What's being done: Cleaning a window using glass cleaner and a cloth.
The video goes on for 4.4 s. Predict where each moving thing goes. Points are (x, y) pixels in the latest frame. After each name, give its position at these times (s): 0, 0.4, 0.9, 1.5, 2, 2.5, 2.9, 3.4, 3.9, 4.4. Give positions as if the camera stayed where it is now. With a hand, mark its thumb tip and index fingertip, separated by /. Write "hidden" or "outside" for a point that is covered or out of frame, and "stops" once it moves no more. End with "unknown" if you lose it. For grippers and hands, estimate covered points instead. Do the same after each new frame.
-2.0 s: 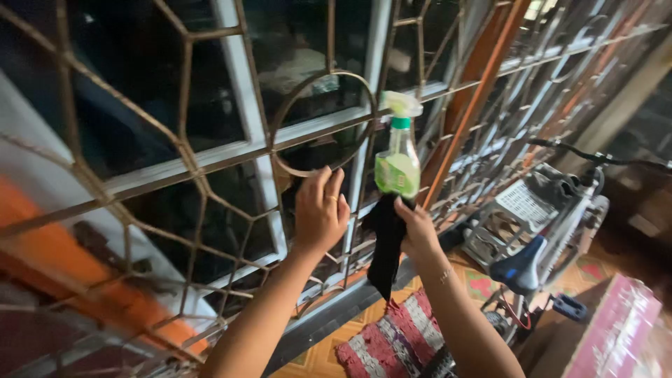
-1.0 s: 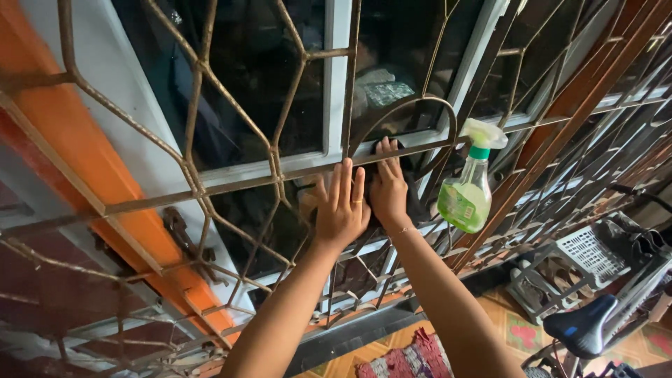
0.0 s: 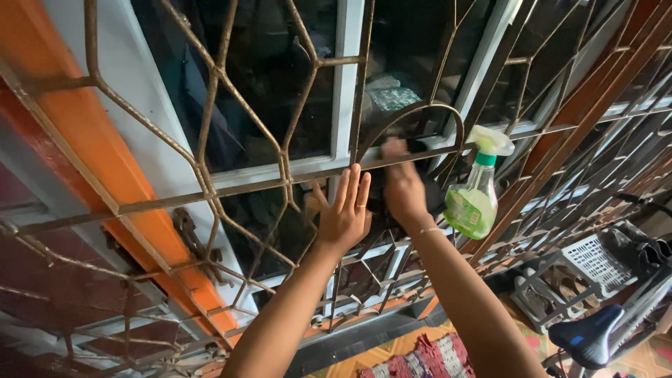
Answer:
black cloth: (418, 189) (413, 190) (410, 194) (384, 198) (382, 201) (384, 198) (383, 197) (385, 196) (380, 195) (379, 192)
left hand: (363, 202)/(365, 174) (366, 206)/(365, 174) (364, 205)/(367, 175) (361, 204)/(364, 172) (349, 207)/(344, 173) (353, 207)/(346, 174) (357, 204)/(345, 175) stops
right hand: (396, 176)/(386, 146) (388, 176)/(378, 149) (373, 179)/(371, 153) (395, 174)/(394, 141) (399, 172)/(399, 139) (405, 174)/(401, 142) (404, 171)/(410, 141) (411, 162)/(431, 138) (403, 165)/(425, 139) (400, 166)/(412, 139)

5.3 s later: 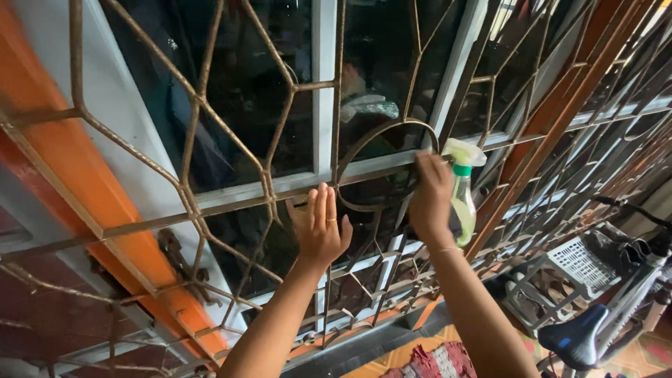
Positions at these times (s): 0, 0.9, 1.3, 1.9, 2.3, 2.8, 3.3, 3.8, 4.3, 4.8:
black cloth: (449, 215) (382, 188) (349, 219) (380, 227) (350, 241) (349, 239) (378, 227) (426, 185) (365, 233) (401, 227)
left hand: (346, 215)/(330, 189) (339, 214)/(329, 188) (334, 213)/(329, 187) (330, 213)/(329, 185) (330, 214)/(328, 189) (332, 215)/(327, 189) (337, 216)/(332, 189) (349, 229)/(357, 199) (350, 230)/(356, 199) (408, 252)/(401, 216)
right hand: (432, 173)/(428, 150) (384, 187)/(378, 164) (356, 220)/(349, 194) (376, 218)/(366, 195) (363, 222)/(352, 196) (367, 224)/(353, 198) (387, 225)/(381, 200) (417, 203)/(406, 181) (378, 224)/(367, 201) (410, 227)/(407, 204)

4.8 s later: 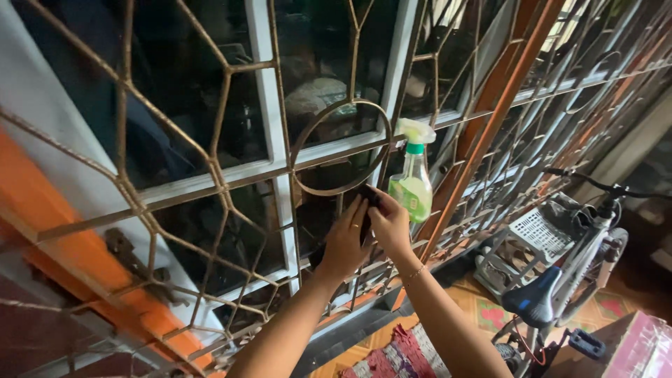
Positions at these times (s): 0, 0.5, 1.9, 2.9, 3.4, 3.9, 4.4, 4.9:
green glass cleaner spray bottle: (413, 181) (416, 175) (387, 240) (374, 233) (360, 237) (361, 240) (386, 236) (416, 180)
black cloth: (365, 210) (352, 204) (326, 222) (329, 223) (318, 228) (318, 231) (338, 228) (357, 220)
left hand: (374, 234)/(364, 199) (354, 228)/(355, 197) (326, 241)/(329, 212) (326, 240)/(328, 211) (318, 247)/(314, 214) (315, 247)/(315, 217) (337, 245)/(336, 214) (352, 237)/(351, 207)
right hand: (375, 210)/(371, 188) (409, 155)/(427, 143) (375, 197)/(378, 196) (363, 193)/(367, 187) (343, 205)/(347, 193) (346, 211)/(348, 196) (376, 203)/(378, 195) (414, 143)/(430, 136)

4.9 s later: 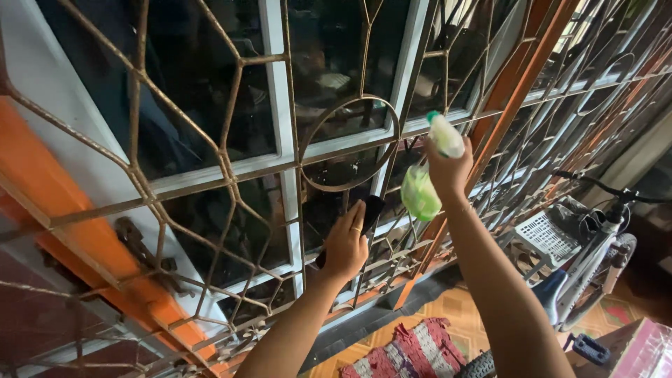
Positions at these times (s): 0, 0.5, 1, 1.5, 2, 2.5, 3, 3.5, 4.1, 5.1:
green glass cleaner spray bottle: (427, 177) (419, 167) (418, 165) (426, 178) stops
black cloth: (366, 215) (370, 216) (374, 215) (373, 215) (373, 206) (367, 230) (373, 225) (358, 190) (349, 180) (345, 179)
left hand: (361, 233)/(362, 202) (361, 233)/(365, 203) (365, 232)/(369, 202) (363, 232)/(368, 202) (369, 221)/(364, 188) (370, 247)/(357, 198) (353, 224)/(350, 197) (334, 219)/(338, 190) stops
right hand: (427, 139)/(443, 134) (420, 123)/(431, 117) (417, 120)/(427, 117) (412, 134)/(423, 126) (386, 197)/(392, 187) (376, 221)/(371, 207) (386, 200)/(395, 190) (370, 179)/(379, 163) (359, 188)/(356, 166) (366, 184)/(367, 159)

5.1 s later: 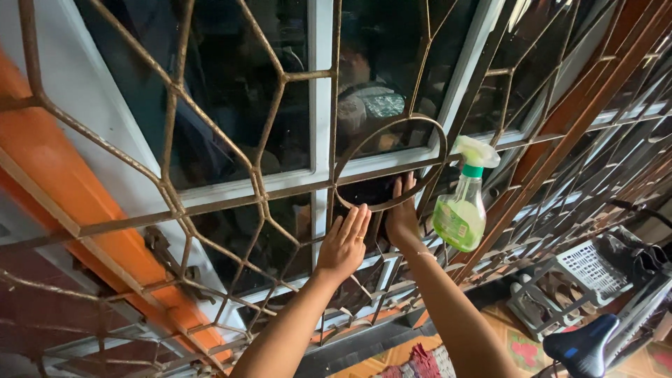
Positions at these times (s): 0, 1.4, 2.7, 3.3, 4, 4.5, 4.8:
left hand: (360, 237)/(368, 211) (364, 242)/(366, 215) (351, 232)/(347, 210) stops
right hand: (395, 203)/(397, 178) (390, 196)/(396, 170) (388, 192)/(389, 168) (392, 203)/(380, 177) (396, 213)/(370, 188) (388, 206)/(369, 188) (398, 215)/(389, 181)

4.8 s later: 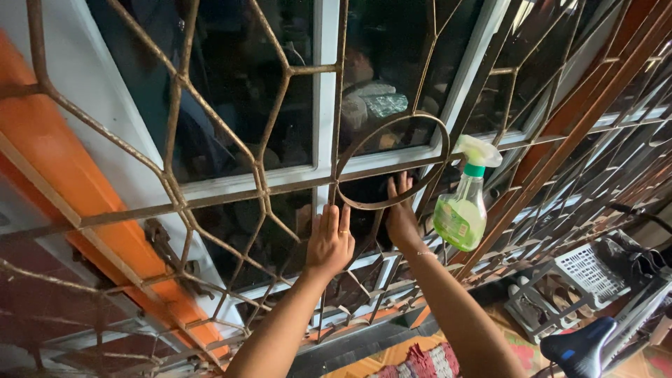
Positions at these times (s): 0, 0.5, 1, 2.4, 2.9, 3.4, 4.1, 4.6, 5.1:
black cloth: (375, 195) (369, 241) (358, 197) (368, 199) (368, 197) (376, 199) (398, 250) (388, 188) (380, 189)
left hand: (349, 234)/(345, 207) (336, 236)/(330, 207) (334, 238)/(328, 209) (333, 239)/(330, 208) (335, 241)/(329, 210) (336, 240)/(331, 209) (348, 243)/(341, 216) (354, 227)/(354, 202) (356, 228)/(355, 204)
right hand: (398, 212)/(389, 178) (382, 252)/(379, 225) (345, 202)/(363, 179) (359, 198)/(383, 173) (335, 203)/(342, 174) (340, 195)/(368, 170) (418, 241)/(421, 211) (407, 203)/(415, 178) (390, 179)/(409, 159)

